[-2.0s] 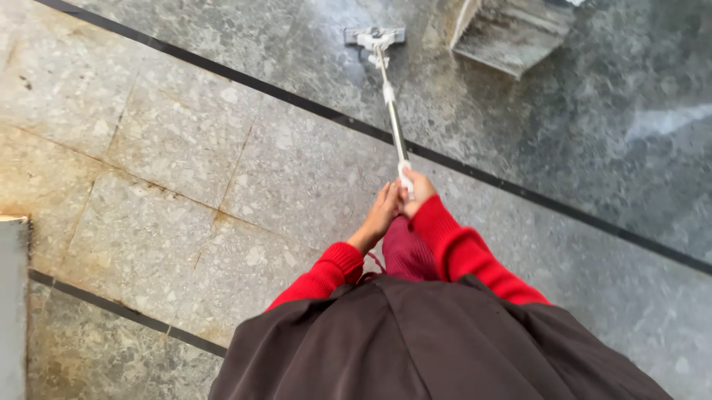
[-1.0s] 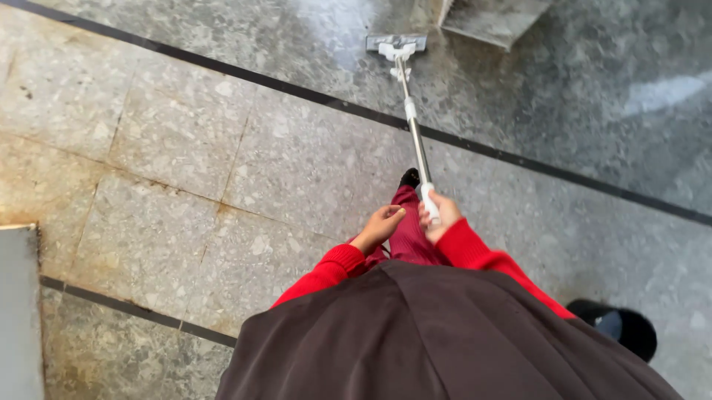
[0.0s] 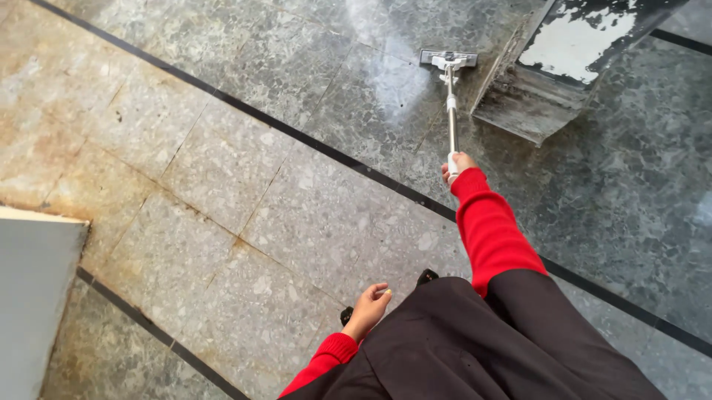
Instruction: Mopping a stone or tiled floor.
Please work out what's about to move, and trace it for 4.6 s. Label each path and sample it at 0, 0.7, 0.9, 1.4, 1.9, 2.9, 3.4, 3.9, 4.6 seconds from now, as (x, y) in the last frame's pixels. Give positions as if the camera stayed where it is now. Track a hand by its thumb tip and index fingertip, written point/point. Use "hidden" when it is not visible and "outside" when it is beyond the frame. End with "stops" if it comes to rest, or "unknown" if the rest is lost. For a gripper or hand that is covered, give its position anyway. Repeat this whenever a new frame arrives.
white flat mop with metal handle: (452, 104) (422, 258) (403, 320) (471, 367) outside outside outside outside outside
left hand: (389, 293)/(387, 285) (381, 345)/(379, 326) (402, 375)/(389, 320) (480, 374)/(483, 353) (599, 399)/(612, 392) outside outside outside outside
right hand: (455, 155)/(454, 153) (429, 352)/(442, 330) outside outside outside outside outside outside outside

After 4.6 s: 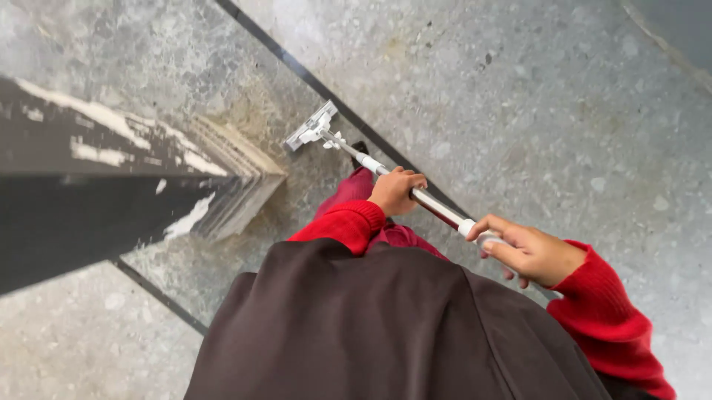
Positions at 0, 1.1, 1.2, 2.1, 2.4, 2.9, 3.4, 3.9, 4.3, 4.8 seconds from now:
white flat mop with metal handle: (380, 170) outside outside outside outside outside outside outside outside outside
left hand: (413, 197)/(422, 190) outside outside outside outside outside outside outside (440, 12)/(427, 13) (416, 27)/(406, 25)
right hand: (483, 250)/(470, 241) outside outside outside outside outside (554, 0)/outside outside outside (540, 13)/outside

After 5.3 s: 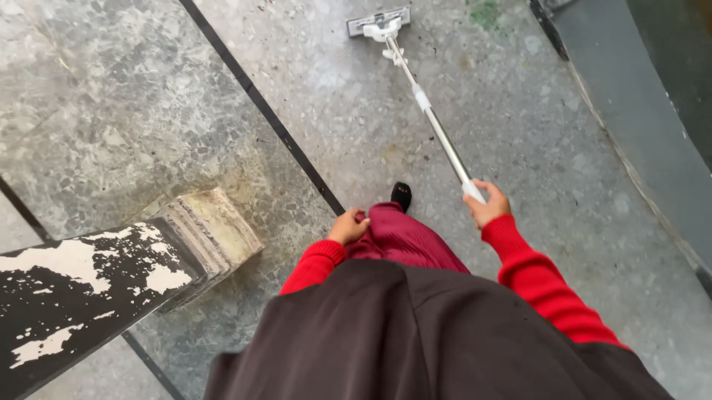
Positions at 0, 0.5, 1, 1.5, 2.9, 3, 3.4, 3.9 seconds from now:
white flat mop with metal handle: (423, 100) (397, 11) (386, 177) (334, 131) (264, 275) (241, 258) (235, 284) (268, 369)
left hand: (370, 220)/(364, 211) (368, 212)/(362, 203) (347, 222)/(342, 211) (305, 261)/(302, 250) (320, 321)/(325, 313) (299, 300)/(303, 288) (290, 323)/(293, 315) outside
right hand: (466, 195)/(473, 182) (425, 95)/(433, 84) (453, 290)/(456, 269) (380, 212)/(386, 201) (319, 383)/(325, 361) (292, 351)/(299, 331) (289, 381)/(296, 357) outside

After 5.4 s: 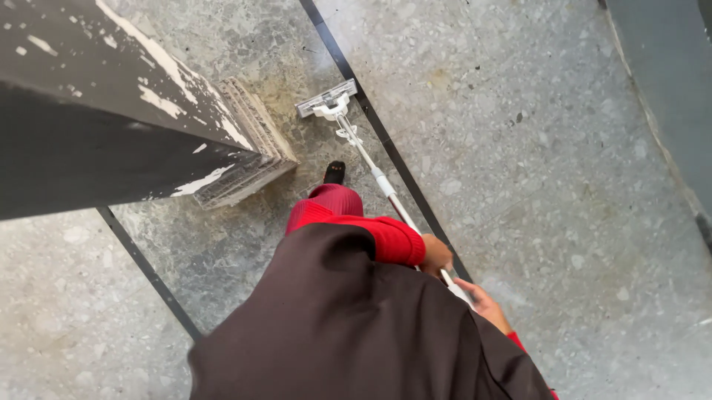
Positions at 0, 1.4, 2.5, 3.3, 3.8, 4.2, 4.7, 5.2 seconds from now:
white flat mop with metal handle: (384, 183) (394, 118) outside (420, 185) (421, 52) outside (461, 60) (496, 189)
left hand: (437, 282)/(436, 274) (419, 185)/(443, 153) (324, 119)/(314, 87) (435, 289)/(440, 278) (432, 152)/(448, 131) (412, 81)/(410, 33) (469, 142)/(481, 97) (483, 220)/(487, 208)
right hand: (455, 301)/(454, 279) (463, 219)/(463, 200) (381, 38)/(386, 29) (449, 309)/(455, 291) (439, 153)/(442, 138) (434, 11)/(441, 6) (501, 161)/(509, 152) (530, 297)/(532, 287)

